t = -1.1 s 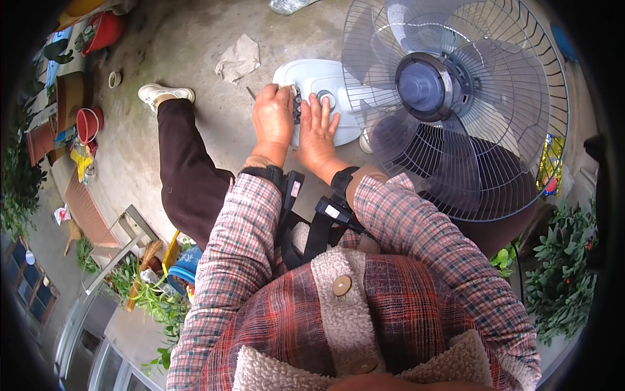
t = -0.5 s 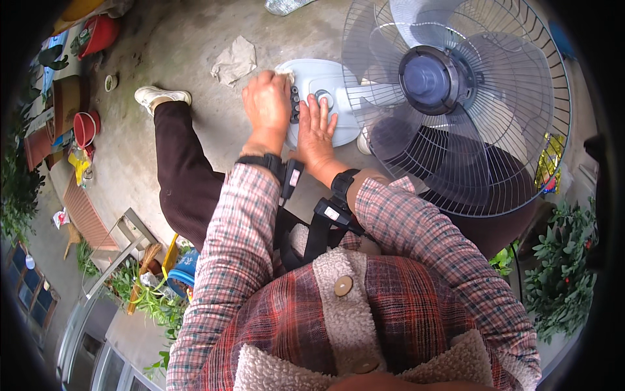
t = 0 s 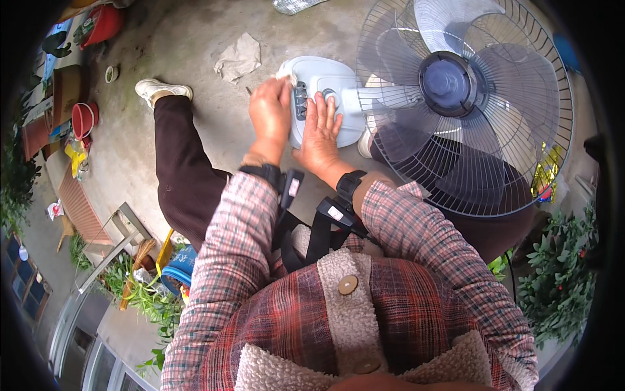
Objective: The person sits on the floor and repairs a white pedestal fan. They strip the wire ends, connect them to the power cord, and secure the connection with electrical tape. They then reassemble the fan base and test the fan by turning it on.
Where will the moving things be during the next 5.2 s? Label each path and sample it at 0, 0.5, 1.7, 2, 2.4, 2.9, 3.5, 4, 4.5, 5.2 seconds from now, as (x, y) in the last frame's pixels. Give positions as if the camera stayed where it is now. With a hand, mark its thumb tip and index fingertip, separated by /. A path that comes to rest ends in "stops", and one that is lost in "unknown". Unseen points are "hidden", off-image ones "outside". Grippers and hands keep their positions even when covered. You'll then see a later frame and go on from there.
white pedestal fan: (398, 96) (398, 90) (380, 77) (379, 78) (370, 79) (383, 73) (391, 65) (378, 69) (365, 66) (379, 68)
small white wiping rag: (285, 71) (297, 117) (283, 84) (289, 112) (276, 79) (276, 70) (281, 62) (286, 65) (280, 72) (272, 76)
left hand: (288, 87)/(287, 82) (301, 133)/(298, 125) (288, 88)/(274, 89) (297, 117)/(287, 118) (281, 84)/(271, 84) (282, 73)/(272, 76) (281, 62)/(276, 69) (289, 67)/(278, 69) (278, 76)/(273, 78) (291, 82)/(270, 72)
right hand: (295, 149)/(310, 100) (295, 128)/(321, 85) (293, 134)/(307, 90) (293, 123)/(306, 89) (298, 146)/(303, 98) (305, 145)/(311, 95) (318, 150)/(317, 99) (311, 153)/(309, 105) (306, 152)/(304, 105) (308, 146)/(313, 97)

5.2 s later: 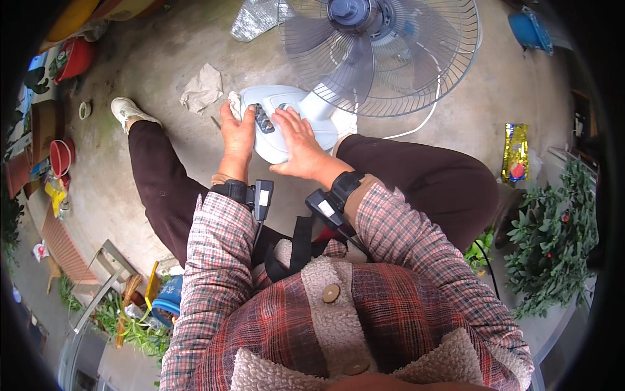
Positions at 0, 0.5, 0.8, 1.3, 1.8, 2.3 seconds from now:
white pedestal fan: (334, 83) (339, 75) (324, 62) (304, 43) (308, 48) (307, 48)
small white wiping rag: (235, 104) (237, 106) (220, 102) (221, 113) (234, 112) (245, 118)
left hand: (254, 107)/(234, 99) (253, 108)/(236, 100) (235, 103)/(219, 97) (237, 110)/(218, 109) (251, 110)/(228, 109) (260, 116)/(235, 114)
right hand: (275, 166)/(275, 119) (347, 86)/(339, 70) (344, 73)/(336, 60) (332, 55)/(328, 42) (267, 98)/(268, 85) (273, 126)/(271, 112)

